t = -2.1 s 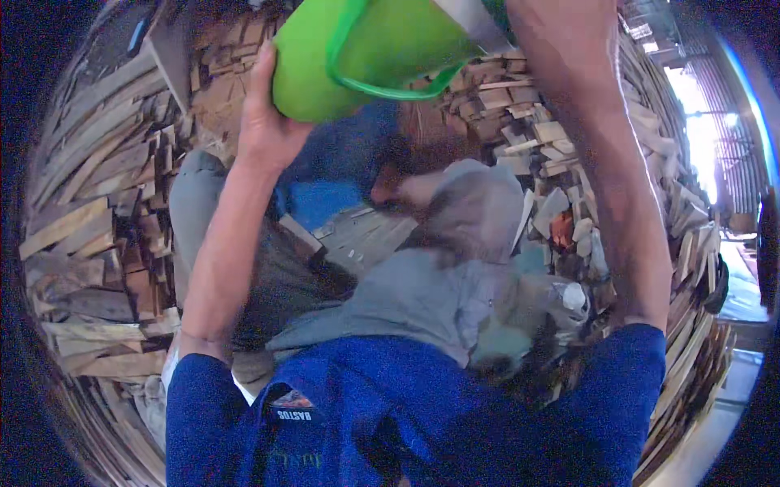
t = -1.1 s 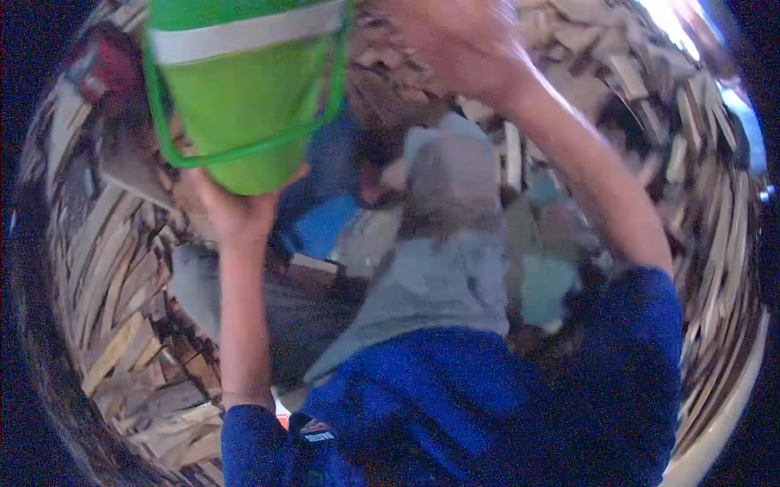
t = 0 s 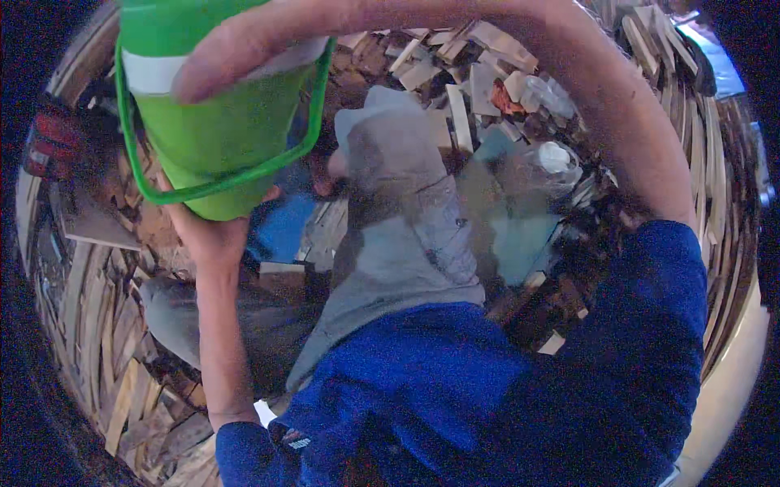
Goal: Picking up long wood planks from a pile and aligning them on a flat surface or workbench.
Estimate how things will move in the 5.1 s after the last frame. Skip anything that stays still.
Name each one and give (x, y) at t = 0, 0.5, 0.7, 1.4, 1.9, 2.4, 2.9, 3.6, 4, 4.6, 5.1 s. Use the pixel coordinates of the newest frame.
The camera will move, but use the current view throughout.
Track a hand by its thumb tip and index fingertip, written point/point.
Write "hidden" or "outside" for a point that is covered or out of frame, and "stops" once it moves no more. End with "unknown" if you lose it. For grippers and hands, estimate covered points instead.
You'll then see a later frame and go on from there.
green water jug with white band and handle: (219, 103) (289, 108) (331, 122) (530, 207) (501, 226) (526, 230) (506, 224) (477, 232) (477, 232) hidden hidden
left hand: (155, 180)/(188, 141) (191, 182)/(231, 139) (210, 178)/(252, 148) (249, 154)/(276, 140) (248, 158)/(269, 147) (241, 158)/(261, 149) (235, 164)/(254, 154) (215, 165)/(234, 152) (235, 171)/(241, 153) (265, 175)/(258, 160) (299, 214)/(287, 202)
right hand: (178, 78)/(164, 63) outside (368, 40)/outside (587, 230)/(561, 116) (533, 254)/(526, 180) (564, 260)/(570, 189) (548, 229)/(552, 185) (491, 239)/(489, 226) (508, 236)/(499, 223) (389, 174)/(381, 169) (183, 3)/outside

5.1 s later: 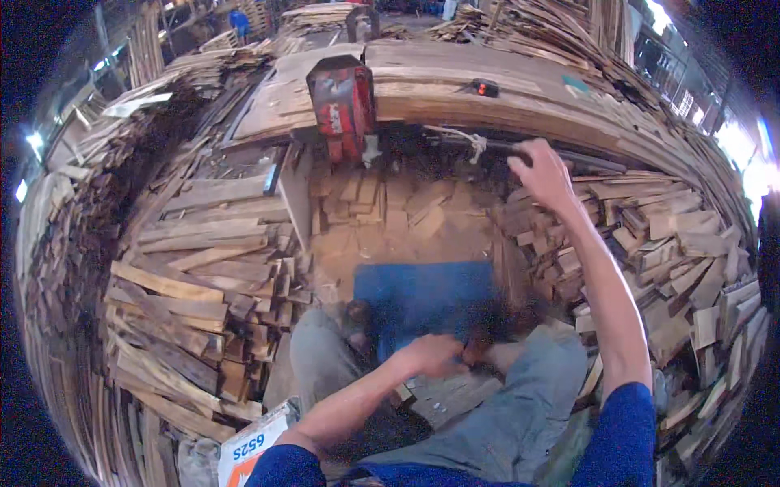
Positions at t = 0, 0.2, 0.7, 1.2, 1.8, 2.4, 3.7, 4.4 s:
left hand: (464, 372)/(460, 356) (470, 367)/(460, 356) (474, 350)/(472, 346) (477, 354)/(479, 352) (483, 362)/(480, 355) (476, 387)/(471, 371) (473, 383)/(466, 371) (475, 380)/(466, 367)
right hand: (514, 163)/(519, 149) (480, 146)/(486, 130) (475, 142)/(483, 122) (474, 151)/(481, 125) (486, 347)/(480, 334) (473, 366)/(460, 355) stops

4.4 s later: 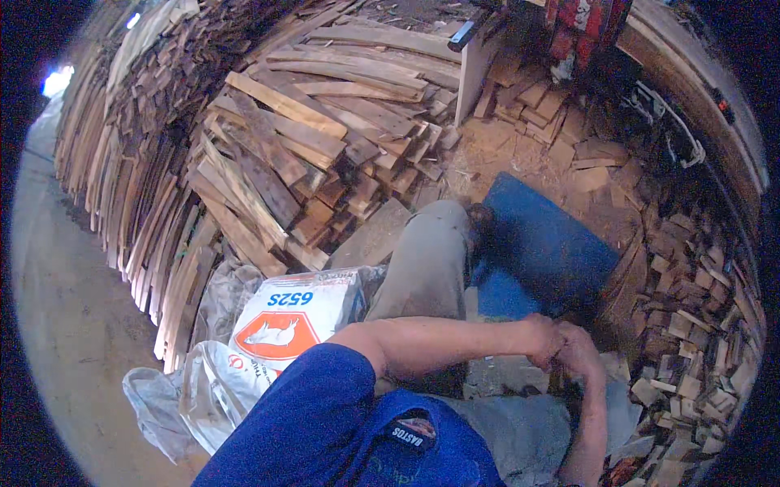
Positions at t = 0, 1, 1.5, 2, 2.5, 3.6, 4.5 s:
right hand: (551, 349)/(552, 338) (553, 349)/(550, 341) (552, 348)/(554, 338) (551, 349)/(554, 338) (552, 346)/(552, 337) (547, 347)/(550, 333) (536, 340)/(541, 332)

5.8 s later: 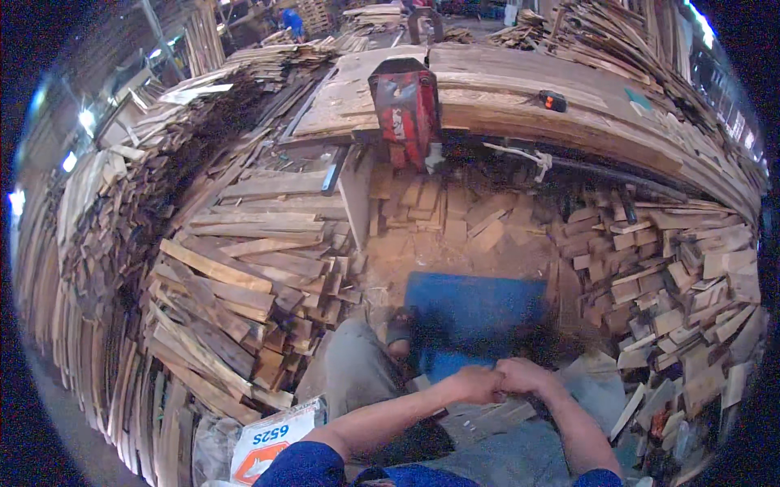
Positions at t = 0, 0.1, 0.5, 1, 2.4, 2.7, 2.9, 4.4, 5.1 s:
left hand: (496, 403)/(495, 387) (497, 403)/(495, 386) (498, 401)/(500, 380) (498, 402)/(499, 382) (493, 412)/(495, 392) (504, 414)/(504, 397) (515, 409)/(514, 393) (507, 365)/(494, 357) (399, 230)/(396, 237)
right hand: (495, 389)/(496, 384) (496, 389)/(497, 385) (495, 388)/(499, 382) (497, 385)/(500, 383) (525, 254)/(528, 243) (508, 158)/(522, 149) (502, 156)/(515, 144) (536, 141)/(548, 141) (547, 161)/(560, 160)

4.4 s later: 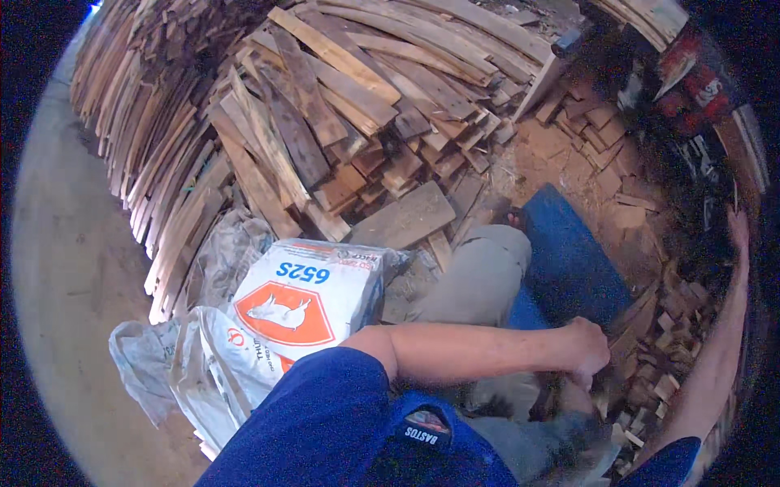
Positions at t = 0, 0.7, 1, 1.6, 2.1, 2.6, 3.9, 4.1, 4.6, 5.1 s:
long light yellow wood plank: (335, 55) (335, 55) (335, 55) (337, 78) (330, 90) (342, 60) hidden outside (525, 6) outside
left hand: (586, 383)/(582, 362) (626, 174)/(611, 171) (313, 128)/(295, 145) (371, 125)/(370, 149) (372, 139)/(361, 161) (385, 106)/(375, 127) (718, 219)/(711, 242) (719, 218)/(715, 243) (657, 140)/(635, 164) outside/(513, 36)
right hand: (727, 203)/(731, 212) (724, 231)/(728, 241) (720, 272)/(721, 267) (724, 290)/(726, 292) (722, 312)/(723, 313) (718, 311)/(720, 309) unknown

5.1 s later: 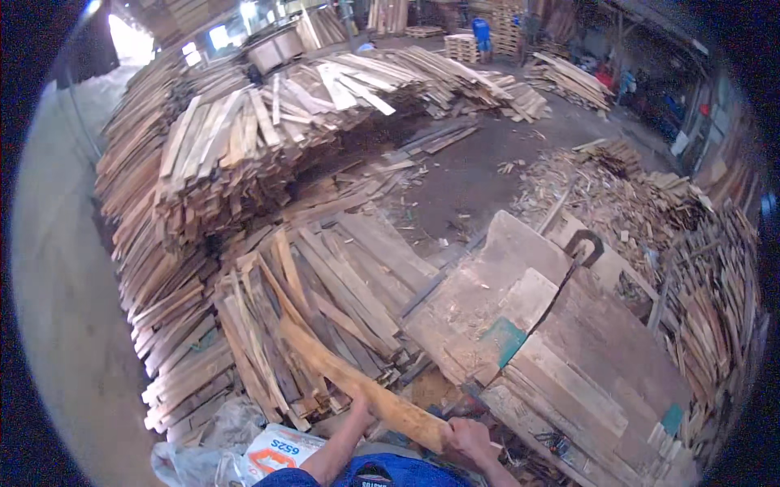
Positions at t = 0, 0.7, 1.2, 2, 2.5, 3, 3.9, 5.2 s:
long light yellow wood plank: (360, 385) (421, 228) (611, 264) (607, 421) (616, 420) (618, 413) (615, 411) (624, 416)
left hand: (358, 382)/(375, 386) (432, 270)/(425, 269) (569, 304)/(552, 285) (593, 404)/(583, 392) (601, 400)/(592, 389) (609, 398)/(601, 389) (606, 392)/(601, 383) (615, 402)/(608, 390)
right hand: (444, 427)/(454, 432) (460, 438)/(463, 429) (544, 478)/(540, 476) (613, 450)/(612, 449) (632, 430)/(642, 424) (614, 434)/(634, 413) (607, 429)/(627, 408) (614, 437)/(635, 414)

